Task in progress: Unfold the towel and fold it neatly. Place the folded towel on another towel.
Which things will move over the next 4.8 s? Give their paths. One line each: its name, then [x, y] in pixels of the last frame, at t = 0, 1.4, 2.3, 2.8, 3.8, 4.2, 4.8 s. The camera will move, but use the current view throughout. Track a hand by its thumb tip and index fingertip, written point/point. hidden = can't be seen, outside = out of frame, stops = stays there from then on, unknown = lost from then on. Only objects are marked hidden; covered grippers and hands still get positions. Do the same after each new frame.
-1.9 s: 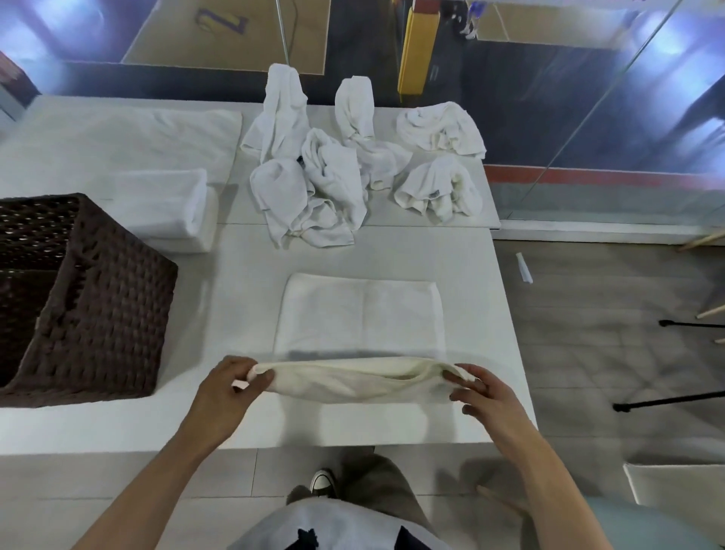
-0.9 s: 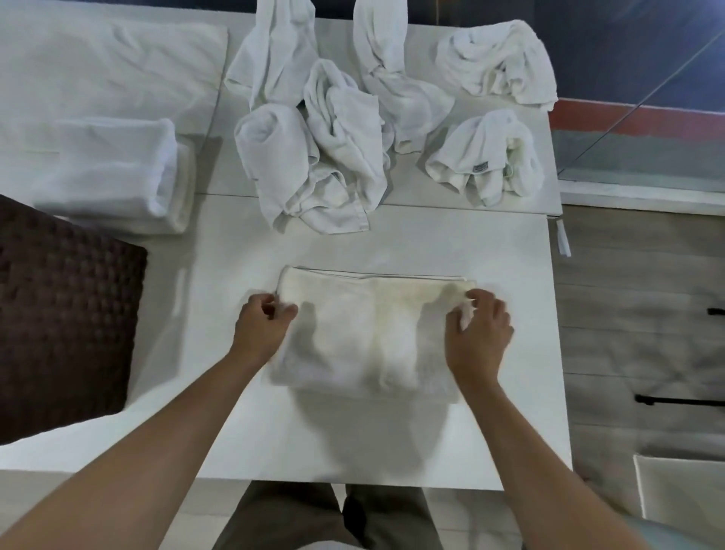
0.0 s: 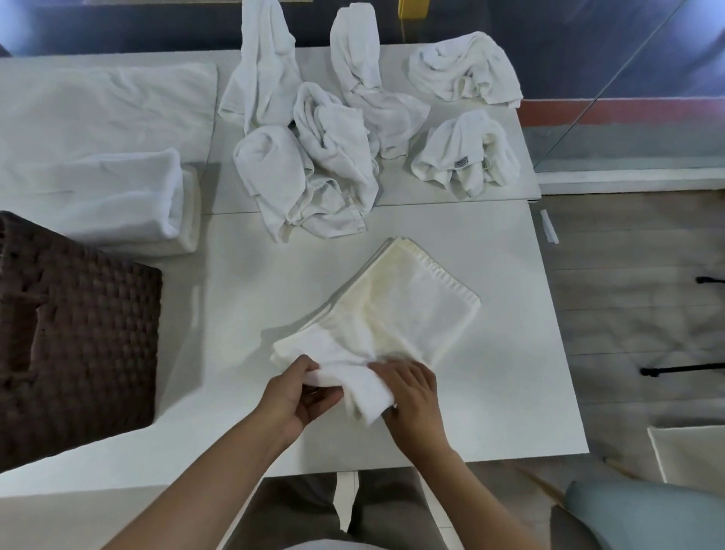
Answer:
cream towel: [379, 327] [422, 317] [367, 307] [262, 293] [213, 205] [56, 120] [106, 195]
left hand: [322, 367]/[325, 371] [392, 312]/[372, 305] [336, 344]/[332, 321] [250, 327]/[234, 305] [138, 214]/[124, 212] outside [55, 214]/[44, 193]
right hand: [374, 398]/[370, 366] [474, 316]/[474, 322] [392, 320]/[398, 295] [292, 310]/[287, 272] [254, 193]/[269, 182] [114, 108]/[124, 78] [136, 183]/[162, 153]

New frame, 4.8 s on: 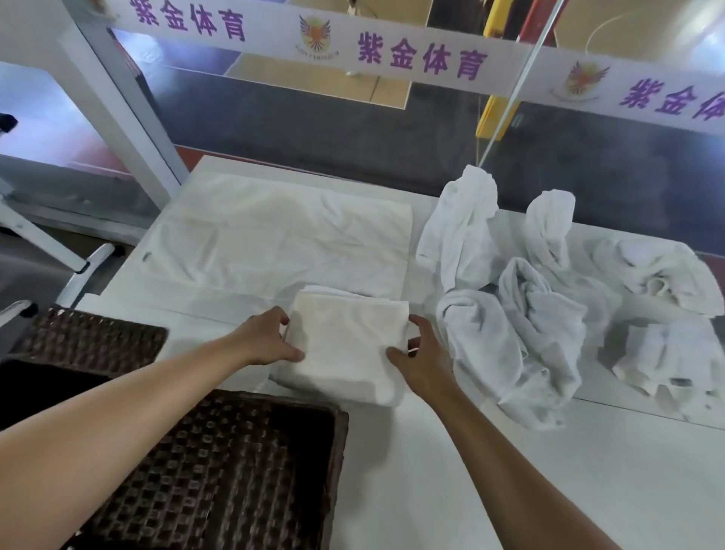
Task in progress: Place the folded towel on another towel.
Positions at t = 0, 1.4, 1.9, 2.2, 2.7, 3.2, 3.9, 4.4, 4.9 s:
off-white towel with tag: [283, 242] [276, 233] [348, 215] [408, 139] [604, 145] outside outside outside outside
left hand: [305, 360]/[285, 323] [376, 210]/[352, 181] [378, 96]/[364, 90] outside unknown
right hand: [388, 347]/[409, 317] [374, 194]/[377, 188] [443, 161]/[437, 170] [613, 55]/[615, 54] outside unknown

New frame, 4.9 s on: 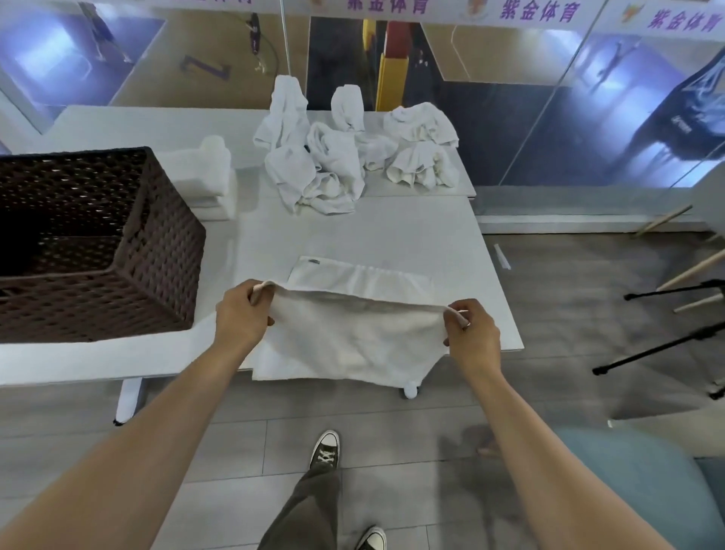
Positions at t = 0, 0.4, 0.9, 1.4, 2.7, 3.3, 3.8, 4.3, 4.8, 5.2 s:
off-white towel with tag: [353, 329] [351, 307] [347, 307] [356, 307] [362, 294] [382, 297] [376, 307] [375, 297] [375, 288] [374, 284]
left hand: [267, 283]/[270, 300] [289, 253]/[286, 263] [311, 259]/[303, 245] [321, 311]/[317, 288] [339, 369]/[343, 355] [334, 358]/[334, 333] [334, 370]/[335, 365] [325, 291]/[324, 290] [331, 273]/[326, 247] [327, 269]/[319, 244]
right hand: [452, 310]/[449, 311] [444, 273]/[439, 274] [412, 289]/[422, 269] [392, 292]/[400, 269] [408, 351]/[401, 313] [415, 355]/[407, 346] [432, 323]/[428, 328] [436, 295]/[438, 310] [436, 280]/[437, 299] [425, 273]/[436, 279]

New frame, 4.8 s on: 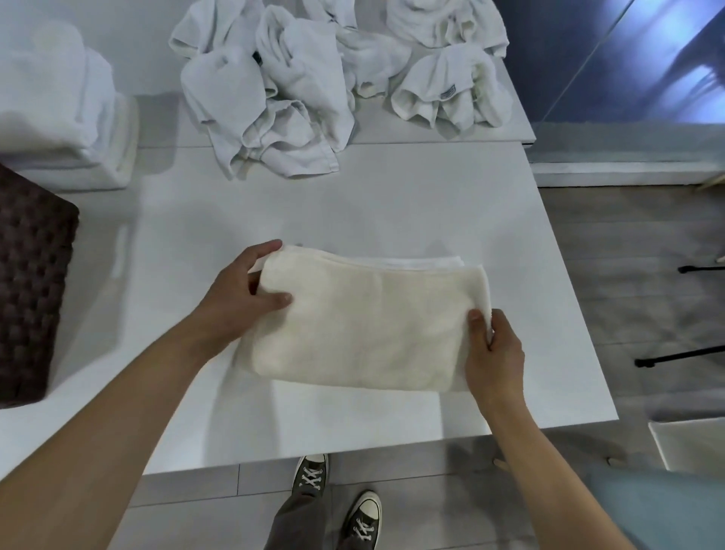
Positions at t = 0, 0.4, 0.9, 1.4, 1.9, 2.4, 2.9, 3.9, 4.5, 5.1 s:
cream towel: [43, 91] [43, 91] [43, 91] [43, 91] [43, 91] [43, 91] [43, 91] [43, 91] outside outside
off-white towel with tag: [368, 323] [368, 311] [354, 333] [335, 366] [308, 349] [284, 338] [223, 270] outside outside outside
stack of folded white towels: [79, 169] [79, 169] [79, 169] [79, 169] [79, 169] [79, 169] [79, 169] [79, 169] [8, 158] [14, 165]
left hand: [290, 296]/[281, 245] [285, 284]/[268, 241] [374, 465]/[371, 386] [313, 463]/[332, 418] [258, 366]/[250, 381] [213, 337]/[209, 364] [143, 266]/[135, 287] outside outside outside
right hand: [478, 309]/[480, 342] [458, 290]/[474, 300] [421, 375]/[426, 375] [414, 430]/[419, 362] [353, 333]/[366, 334] [323, 312]/[337, 324] [252, 280]/[280, 243] outside outside [47, 152]/outside

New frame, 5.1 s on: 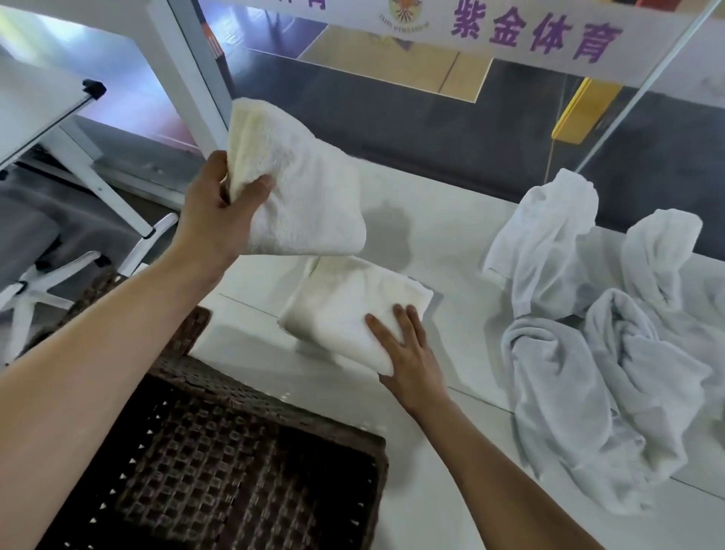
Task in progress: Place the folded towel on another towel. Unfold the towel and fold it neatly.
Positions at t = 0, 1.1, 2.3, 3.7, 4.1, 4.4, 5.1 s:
cream towel: [353, 308] [313, 263] stops
off-white towel with tag: [297, 187] [444, 330] [417, 334] stops
white towel: [566, 408] [566, 408] [572, 395] outside outside outside outside
stack of folded white towels: [334, 347] hidden hidden [387, 395] stops
left hand: [266, 173]/[253, 164] [420, 303]/[404, 305] [423, 333]/[429, 300] outside unknown
right hand: [379, 376]/[375, 315] [478, 344]/[483, 329] [521, 401]/[545, 356] outside outside outside unknown

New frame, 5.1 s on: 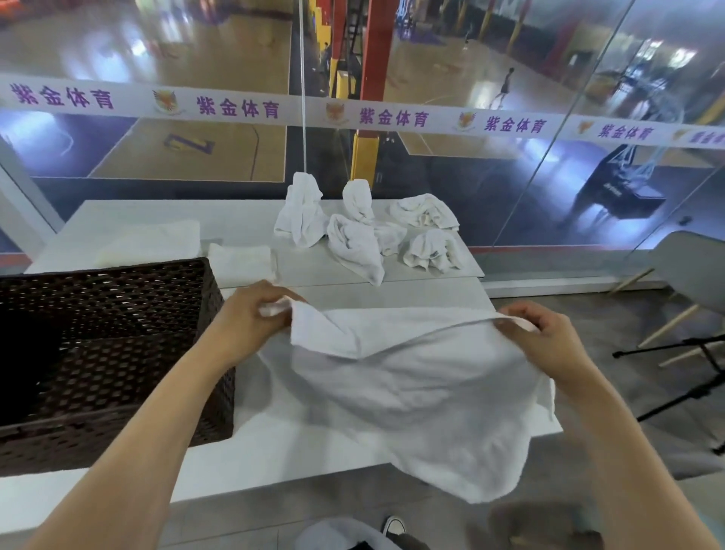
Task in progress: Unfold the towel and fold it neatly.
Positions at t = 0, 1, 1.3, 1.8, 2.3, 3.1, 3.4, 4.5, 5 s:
white towel: [419, 386] [428, 245] [412, 337] [407, 378] [413, 365] [408, 348] [413, 348] [501, 331] [488, 257]
left hand: [290, 306]/[299, 299] [266, 236]/[274, 231] [267, 378]/[284, 369] [277, 445]/[288, 446] [284, 433]/[283, 424] [365, 406]/[351, 375] [493, 397]/[486, 380] [570, 374]/[559, 404] [408, 211]/[416, 233]
right hand: [496, 330]/[497, 318] [573, 255]/[562, 242] [524, 388]/[515, 378] [543, 439]/[530, 429] [558, 414]/[545, 403] [508, 382]/[500, 377] [503, 378]/[496, 377] [528, 253]/[524, 265] [525, 177]/[520, 180]

